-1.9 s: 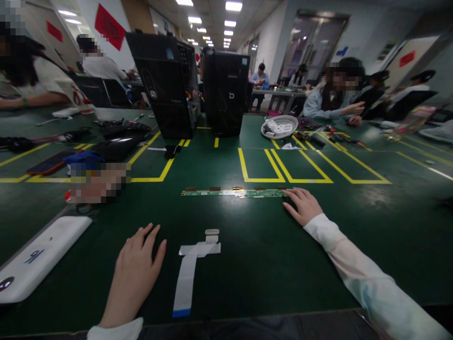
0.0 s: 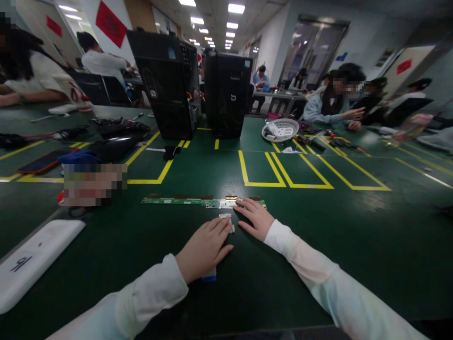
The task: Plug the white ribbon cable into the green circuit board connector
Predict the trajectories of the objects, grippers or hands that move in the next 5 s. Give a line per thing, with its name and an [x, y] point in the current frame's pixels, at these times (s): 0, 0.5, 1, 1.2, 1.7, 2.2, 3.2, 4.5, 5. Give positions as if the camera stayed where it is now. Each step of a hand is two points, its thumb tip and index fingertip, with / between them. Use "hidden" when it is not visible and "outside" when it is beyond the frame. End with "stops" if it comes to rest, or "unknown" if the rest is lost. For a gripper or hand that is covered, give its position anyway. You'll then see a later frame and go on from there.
long green circuit board: [205, 202] [203, 202] [202, 204] [202, 204] [202, 205] [201, 206] [203, 208] [276, 230] [329, 227]
white ribbon cable with blue tip: [212, 242] [214, 238] [214, 239] [214, 240] [214, 239] [214, 238] [210, 238] [296, 258] [324, 235]
left hand: [232, 247]/[234, 226] [232, 244]/[234, 223] [232, 244]/[233, 224] [232, 244]/[233, 223] [232, 242]/[233, 223] [234, 243]/[234, 222] [182, 254]/[185, 235] [163, 261]/[161, 241] [167, 257]/[163, 238]
right hand: [239, 223]/[233, 208] [240, 226]/[233, 210] [241, 228]/[234, 212] [240, 228]/[234, 212] [241, 228]/[234, 212] [241, 229]/[234, 212] [241, 227]/[234, 211] [312, 254]/[299, 235] unknown

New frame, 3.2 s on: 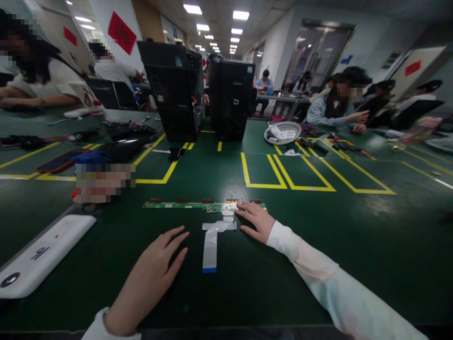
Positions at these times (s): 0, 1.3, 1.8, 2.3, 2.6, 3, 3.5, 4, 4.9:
long green circuit board: [205, 206] [272, 227] [325, 226] [368, 225] [368, 218] stops
white ribbon cable with blue tip: [212, 236] [296, 258] [325, 237] [347, 220] [348, 214] [348, 214] [347, 213] [303, 226] [199, 257]
left hand: [184, 250]/[187, 233] [167, 257]/[165, 238] [170, 253]/[167, 235] [170, 252]/[167, 234] [170, 253]/[166, 234] [170, 253]/[166, 235] [170, 253]/[166, 235] [170, 252]/[167, 234] [169, 248]/[168, 232]
right hand: [242, 227]/[235, 211] [312, 255]/[299, 236] unknown

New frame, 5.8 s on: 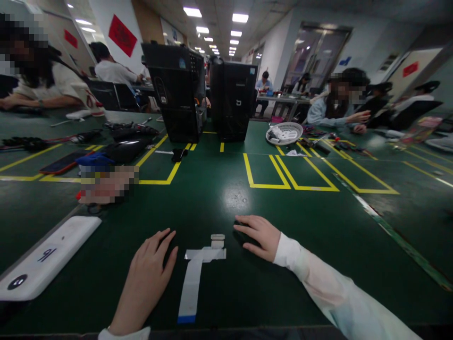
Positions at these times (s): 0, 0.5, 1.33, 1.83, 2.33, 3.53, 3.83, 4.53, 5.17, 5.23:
long green circuit board: [376, 216] [373, 213] [355, 210] [348, 209] [314, 207] [204, 212] [204, 212] [208, 212] stops
white ribbon cable with blue tip: [195, 266] [195, 266] [195, 266] [195, 266] [195, 266] [195, 266] [195, 266] [197, 266] [214, 249] [214, 249]
left hand: [176, 250]/[173, 232] [177, 249]/[173, 232] [176, 250]/[173, 232] [177, 250]/[173, 233] [177, 249]/[173, 233] [177, 249]/[174, 232] [177, 250]/[174, 233] [202, 267]/[211, 244] [233, 254]/[234, 234] [234, 254]/[235, 232]
right hand: [246, 244]/[237, 225] [359, 208]/[375, 210] [383, 224]/[402, 226] [385, 227]/[397, 228] [359, 222]/[360, 211] [247, 222]/[248, 206] [246, 232]/[239, 217] stops

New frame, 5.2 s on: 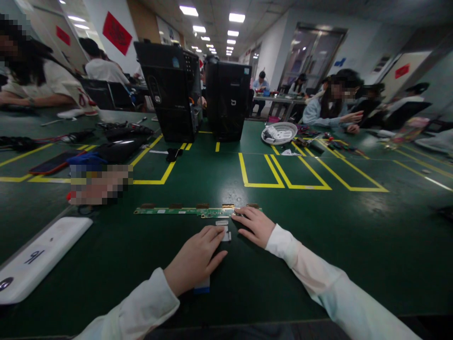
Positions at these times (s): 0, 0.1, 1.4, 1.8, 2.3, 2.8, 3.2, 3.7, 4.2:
long green circuit board: [198, 212] [198, 211] [199, 211] [198, 211] [199, 210] [199, 211] [198, 211] [200, 211] [217, 212]
white ribbon cable with blue tip: [207, 248] [207, 248] [210, 244] [209, 244] [208, 244] [206, 243] [206, 243] [206, 244] [225, 243]
left hand: [225, 253]/[228, 233] [226, 253]/[228, 231] [232, 250]/[232, 228] [229, 247]/[232, 227] [228, 245]/[232, 228] [198, 238]/[203, 221] [164, 263]/[167, 240] [169, 251]/[168, 232] [169, 250]/[169, 232]
right hand: [239, 230]/[232, 217] [239, 230]/[232, 217] [239, 230]/[232, 217] [239, 231]/[231, 217] [239, 231]/[231, 217] [239, 230]/[231, 216] [239, 230]/[232, 216] [228, 241]/[220, 225] [245, 242]/[238, 226]

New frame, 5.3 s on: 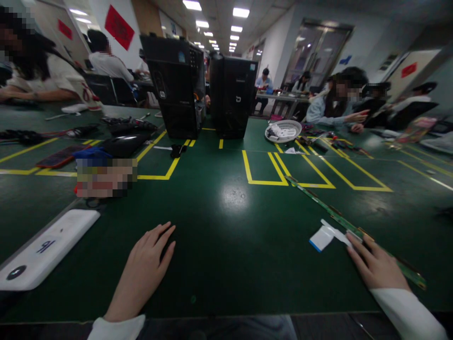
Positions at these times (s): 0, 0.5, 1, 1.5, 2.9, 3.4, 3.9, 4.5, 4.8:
long green circuit board: [343, 222] [355, 210] [359, 201] [360, 206] [360, 206] [360, 206] [360, 206] [359, 204] [345, 201]
white ribbon cable with blue tip: [328, 233] [334, 212] [338, 199] [335, 206] [193, 245] [185, 256] stops
right hand: [350, 249]/[349, 235] [349, 223]/[357, 221] [353, 208]/[359, 212] [350, 210]/[355, 214] [217, 242]/[207, 226] [216, 259]/[203, 237] [234, 224]/[230, 206] [336, 196]/[350, 198] [331, 203]/[342, 202]

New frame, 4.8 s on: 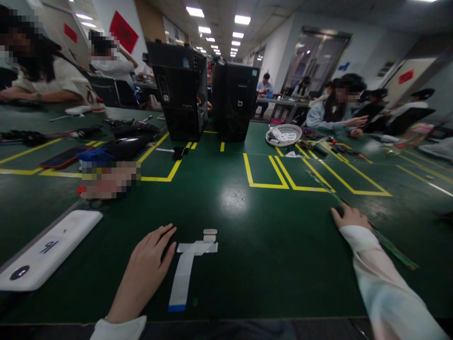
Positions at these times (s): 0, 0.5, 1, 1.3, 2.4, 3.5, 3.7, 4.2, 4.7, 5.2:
long green circuit board: [345, 205] [329, 220] [314, 214] [284, 210] [208, 206] [211, 206] [211, 206] [210, 203] stops
white ribbon cable with blue tip: [187, 260] [187, 260] [187, 260] [187, 260] [187, 260] [188, 260] [193, 258] [216, 244] stops
left hand: [175, 245]/[174, 229] [175, 245]/[174, 229] [176, 245]/[174, 229] [176, 245]/[174, 228] [175, 246]/[174, 229] [199, 254]/[207, 235] [213, 257]/[222, 239] [234, 240]/[236, 228] [233, 241]/[235, 225] [231, 236]/[235, 223]
right hand: [331, 207]/[341, 206] [341, 239]/[349, 229] [339, 233]/[346, 224] [318, 228]/[314, 214] [237, 225]/[238, 209] [240, 230]/[234, 214] [242, 228]/[235, 214] stops

